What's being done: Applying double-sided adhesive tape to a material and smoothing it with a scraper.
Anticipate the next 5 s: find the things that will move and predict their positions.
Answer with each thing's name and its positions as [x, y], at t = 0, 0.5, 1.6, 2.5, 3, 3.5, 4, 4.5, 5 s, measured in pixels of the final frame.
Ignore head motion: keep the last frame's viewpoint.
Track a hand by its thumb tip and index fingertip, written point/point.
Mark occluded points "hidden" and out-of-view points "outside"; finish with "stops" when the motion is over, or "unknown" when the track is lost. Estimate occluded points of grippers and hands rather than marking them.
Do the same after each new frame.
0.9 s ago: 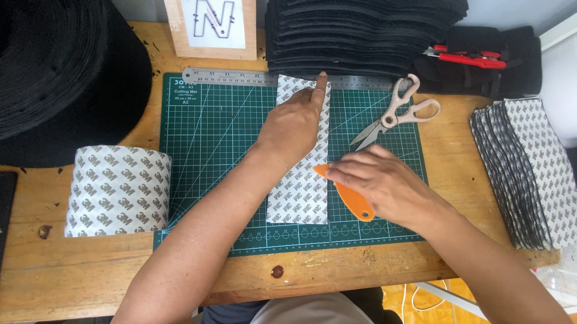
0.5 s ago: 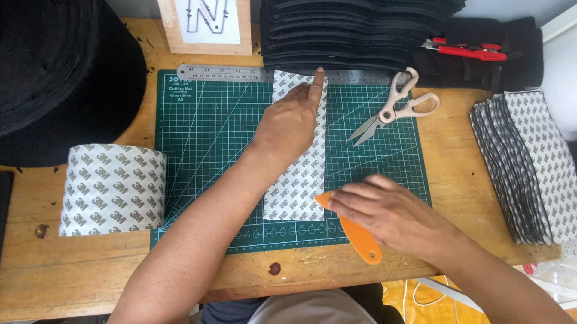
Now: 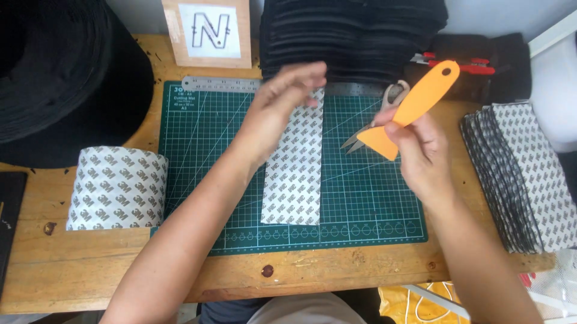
orange plastic scraper: [408, 110] [397, 131] [499, 99] [526, 139] [394, 133] [399, 113] [351, 200] [330, 226] [362, 234]
black fabric strip with 3M tape backing: [294, 153] [294, 153] [294, 153] [296, 150] [293, 141] [306, 163] [301, 170] [302, 166] [295, 163]
beige-handled scissors: [383, 115] [383, 115] [383, 115] [383, 115] [383, 115] [388, 108] [398, 109] stops
left hand: [304, 84]/[325, 68] [322, 120]/[365, 117] [341, 150]/[346, 149] [323, 178]/[309, 141] [285, 154]/[290, 120] [282, 159]/[291, 131] [285, 164]/[286, 139] [290, 187]/[295, 173] [290, 185]/[294, 164]
right hand: [391, 121]/[378, 115] [363, 144]/[362, 133] [473, 114]/[464, 117] [489, 137]/[477, 141] [387, 143]/[379, 113] [391, 126]/[397, 105] [345, 205]/[332, 197] [329, 224]/[316, 217] [341, 234]/[351, 237]

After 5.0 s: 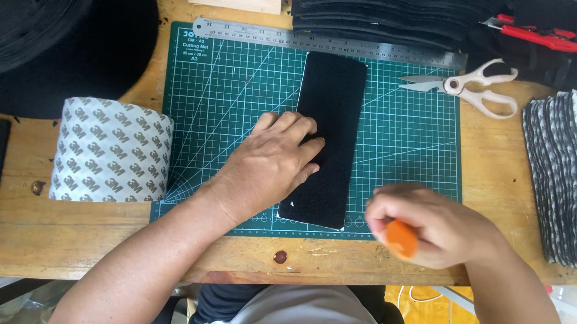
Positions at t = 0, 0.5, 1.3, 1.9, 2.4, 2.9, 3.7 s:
orange plastic scraper: [401, 238] [349, 218] [317, 229] [439, 314] [486, 318] [504, 215] [331, 141]
left hand: [315, 167]/[322, 142] [317, 162]/[316, 149] [318, 161]/[317, 147] [317, 161]/[316, 147] [318, 138]/[304, 149] [343, 205]/[323, 202] [338, 213]/[326, 218]
right hand: [374, 233]/[387, 239] [331, 218]/[315, 205] [321, 218]/[309, 213] outside/[414, 312] [477, 313]/[458, 308] [518, 194]/[476, 211] [318, 161]/[312, 153]

